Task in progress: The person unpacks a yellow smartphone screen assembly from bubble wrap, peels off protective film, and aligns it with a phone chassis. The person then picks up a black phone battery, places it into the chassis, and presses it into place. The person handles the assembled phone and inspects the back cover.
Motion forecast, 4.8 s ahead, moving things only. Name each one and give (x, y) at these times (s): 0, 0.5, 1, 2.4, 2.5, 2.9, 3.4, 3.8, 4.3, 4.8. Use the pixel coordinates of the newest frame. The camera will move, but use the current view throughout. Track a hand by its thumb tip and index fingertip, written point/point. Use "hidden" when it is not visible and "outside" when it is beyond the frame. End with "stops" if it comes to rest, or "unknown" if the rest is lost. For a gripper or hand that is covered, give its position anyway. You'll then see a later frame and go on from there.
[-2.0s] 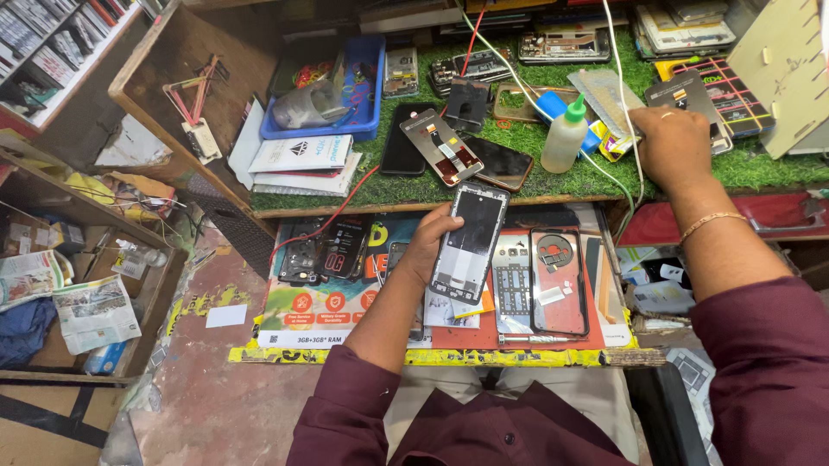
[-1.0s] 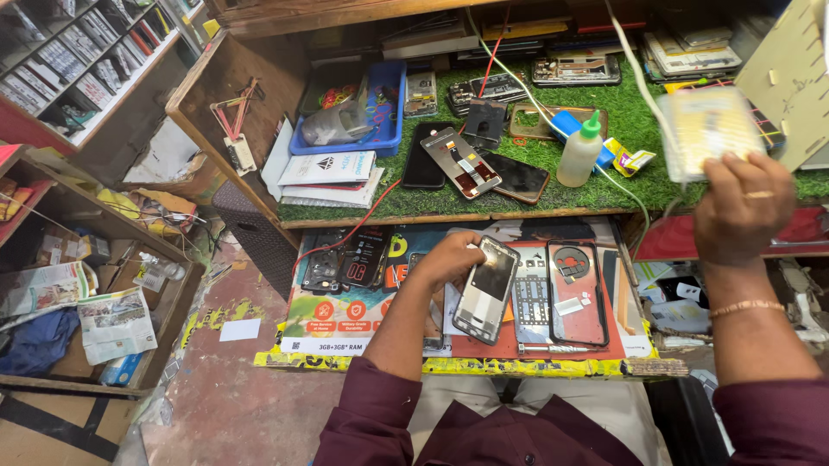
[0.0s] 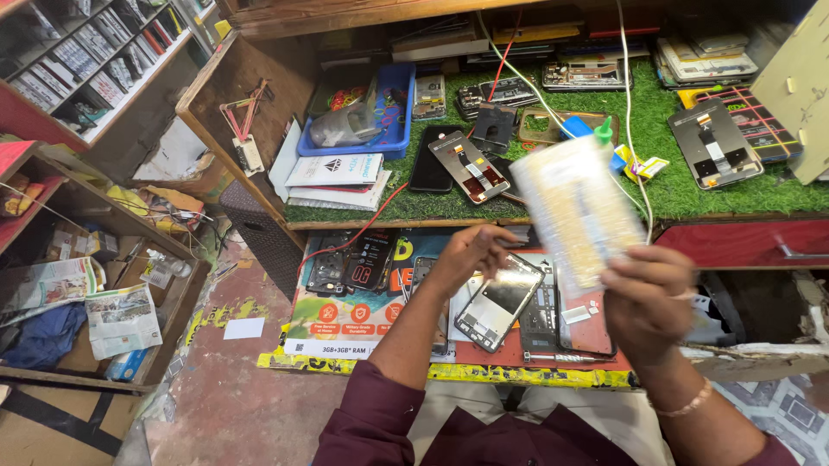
yellow-backed phone screen assembly: (578, 214) (500, 257) (504, 288) (508, 283) (511, 278) (534, 258) (595, 216) (554, 242) (534, 256) (548, 249)
bubble wrap sleeve: (578, 214) (500, 257) (503, 288) (507, 283) (510, 278) (497, 270) (456, 257) (431, 185) (442, 177) (442, 180)
left hand: (488, 228)/(514, 243) (473, 232)/(535, 249) (491, 268)/(530, 287) (478, 244)/(531, 277) (477, 245)/(529, 266) (465, 243)/(517, 257) (410, 254)/(472, 255) (404, 201)/(427, 195) (428, 194)/(406, 189) (512, 251)/(527, 260)
right hand: (607, 269)/(608, 279) (531, 289)/(531, 260) (555, 239)/(546, 245) (563, 242)/(547, 247) (570, 236)/(552, 237) (595, 208)/(576, 209) (669, 195)/(641, 186) (603, 217)/(585, 207) (579, 237)/(569, 212) (595, 216)/(567, 203)

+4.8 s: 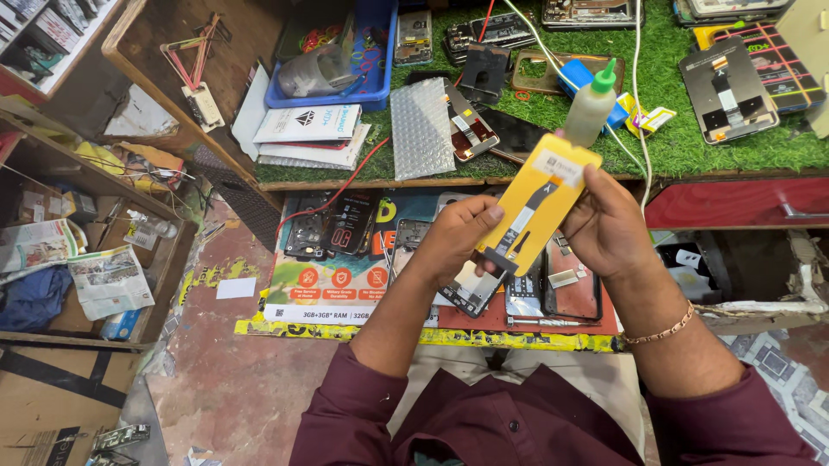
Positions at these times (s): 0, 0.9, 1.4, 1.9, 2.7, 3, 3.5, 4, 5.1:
yellow-backed phone screen assembly: (539, 205) (562, 176) (619, 167) (577, 219) (518, 267) (521, 280) (518, 284) (520, 285) (515, 395)
left hand: (499, 208)/(515, 216) (500, 258)/(478, 237) (541, 209)/(522, 158) (497, 197)/(511, 173) (501, 198)/(511, 198) (519, 213)/(524, 211) (520, 214)/(526, 213) (519, 216)/(524, 214) (497, 318)/(501, 311)
right hand: (593, 167)/(562, 152) (624, 167)/(540, 159) (621, 195)/(620, 135) (526, 251)/(587, 183) (552, 198)/(540, 189) (533, 213)/(530, 181) (537, 217)/(536, 203) (541, 213)/(536, 204) (506, 319)/(509, 309)

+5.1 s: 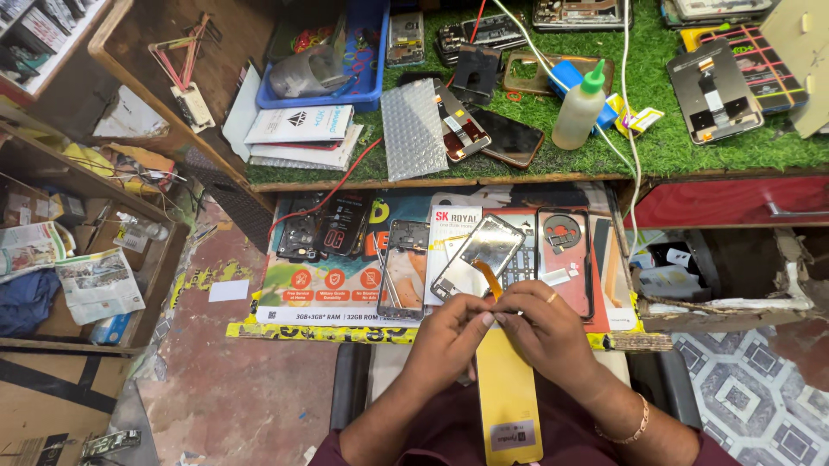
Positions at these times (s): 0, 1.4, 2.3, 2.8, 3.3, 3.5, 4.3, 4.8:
yellow-backed phone screen assembly: (508, 391) (507, 401) (507, 406) (509, 410) (508, 413) (507, 413) (505, 408) (508, 397)
left hand: (489, 315)/(494, 308) (485, 331)/(485, 324) (483, 334)/(480, 327) (485, 337)/(478, 330) (485, 338)/(477, 332) (485, 340)/(479, 332) (482, 333)/(485, 325) (483, 337)/(489, 303)
right hand: (498, 316)/(501, 305) (496, 332)/(495, 326) (501, 335)/(493, 329) (508, 339)/(497, 333) (504, 346)/(500, 337) (503, 346)/(500, 337) (504, 348)/(503, 338) (508, 338)/(513, 331)

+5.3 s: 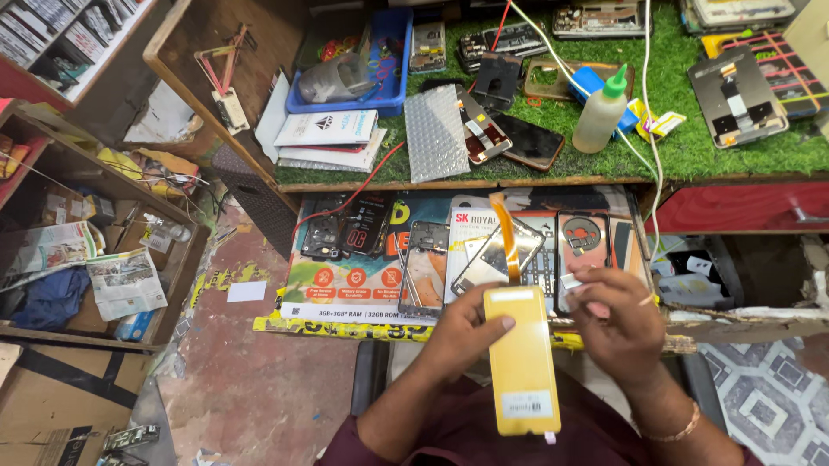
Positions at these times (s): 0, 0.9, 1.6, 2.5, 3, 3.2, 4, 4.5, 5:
yellow-backed phone screen assembly: (522, 360) (529, 282) (528, 324) (532, 330) (565, 315) (574, 329) (567, 334) (597, 336) (587, 342)
left hand: (509, 322)/(511, 288) (516, 229)/(517, 197) (515, 257)/(515, 246) (505, 270)/(515, 256) (520, 269)/(529, 263) (529, 277)/(536, 276) (534, 286)/(527, 270) (515, 260)/(521, 247) (522, 273)/(526, 269)
right hand: (566, 295)/(583, 293) (632, 236)/(634, 231) (543, 275)/(536, 256) (555, 268)/(542, 251) (554, 291)/(595, 268) (552, 311)/(603, 297) (518, 323)/(590, 288) (531, 330)/(608, 269) (523, 343)/(588, 282)

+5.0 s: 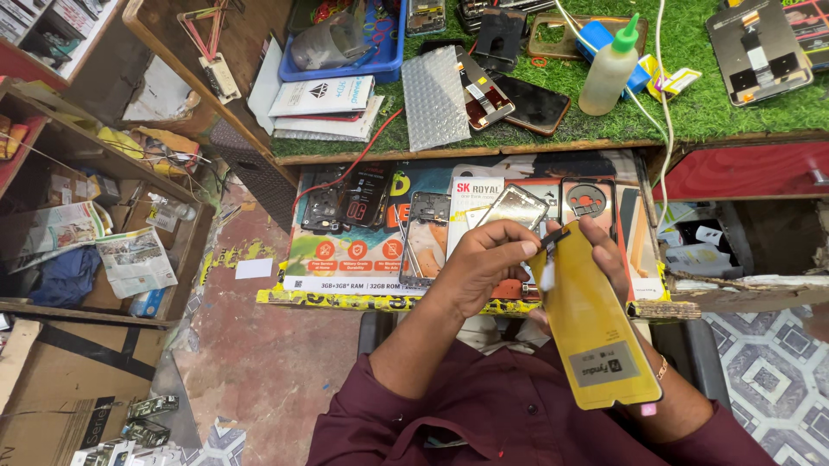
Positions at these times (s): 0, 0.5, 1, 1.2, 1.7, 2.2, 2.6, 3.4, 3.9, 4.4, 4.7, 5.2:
phone chassis frame: (508, 217) (508, 217) (508, 217) (495, 234) (496, 243) (485, 235) (466, 228) (424, 202) (438, 207) (450, 212) (469, 223) (475, 230)
yellow-backed phone screen assembly: (593, 315) (631, 304) (691, 242) (683, 241) (672, 247) (686, 250) (674, 277) (720, 282) (695, 256) (682, 239) (644, 248) (622, 253)
left hand: (527, 245)/(531, 241) (505, 240)/(507, 231) (503, 289)/(463, 230) (505, 289)/(461, 228) (509, 262)/(478, 224) (490, 235)/(494, 229) (452, 212)/(499, 192) (416, 214)/(429, 162) (444, 232)/(438, 155) (455, 245)/(444, 155) (491, 268)/(468, 158) (498, 280)/(480, 161)
right hand: (527, 317)/(596, 253) (556, 317)/(603, 219) (629, 265)/(652, 183) (626, 263)/(648, 182) (616, 268)/(636, 190) (631, 262)/(665, 189) (633, 300)/(639, 218) (648, 314)/(667, 231) (638, 307)/(644, 219) (636, 282)/(640, 208) (589, 295)/(620, 203) (572, 301)/(608, 205)

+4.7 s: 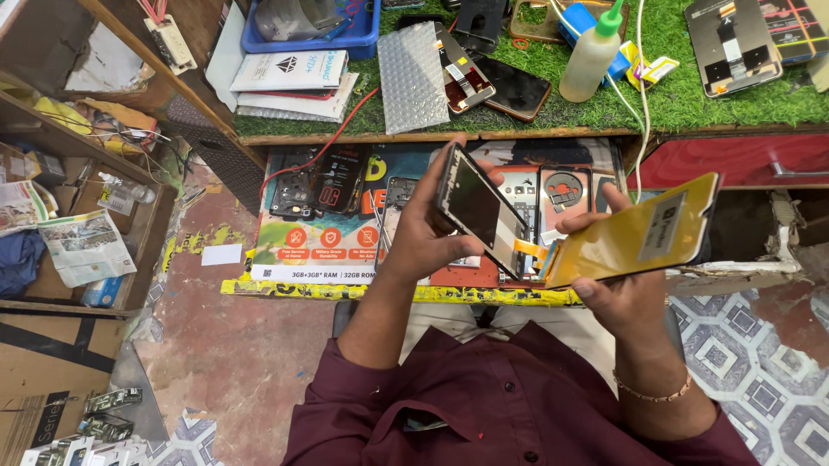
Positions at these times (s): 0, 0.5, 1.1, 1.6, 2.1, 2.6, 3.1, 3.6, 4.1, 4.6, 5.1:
phone chassis frame: (482, 211) (494, 216) (494, 218) (503, 226) (514, 234) (510, 250) (499, 262) (495, 267) (491, 271) (477, 271) (476, 263)
yellow-backed phone screen assembly: (632, 237) (610, 241) (601, 237) (571, 232) (522, 234) (517, 251) (504, 264) (500, 267) (495, 271) (482, 271) (481, 264)
left hand: (480, 255)/(458, 138) (487, 267)/(470, 142) (489, 271)/(472, 144) (506, 276)/(497, 166) (523, 299)/(518, 188) (517, 291)/(516, 186) (509, 293)/(508, 189) (495, 287)/(506, 192) (487, 292)/(501, 196) (475, 295)/(488, 202) (475, 290)/(489, 197)
right hand: (577, 283)/(610, 190) (559, 289)/(597, 192) (556, 286)/(587, 192) (545, 282)/(557, 208) (513, 293)/(527, 217) (524, 304)/(560, 213) (502, 300)/(505, 229) (807, 326)/outside outside outside outside

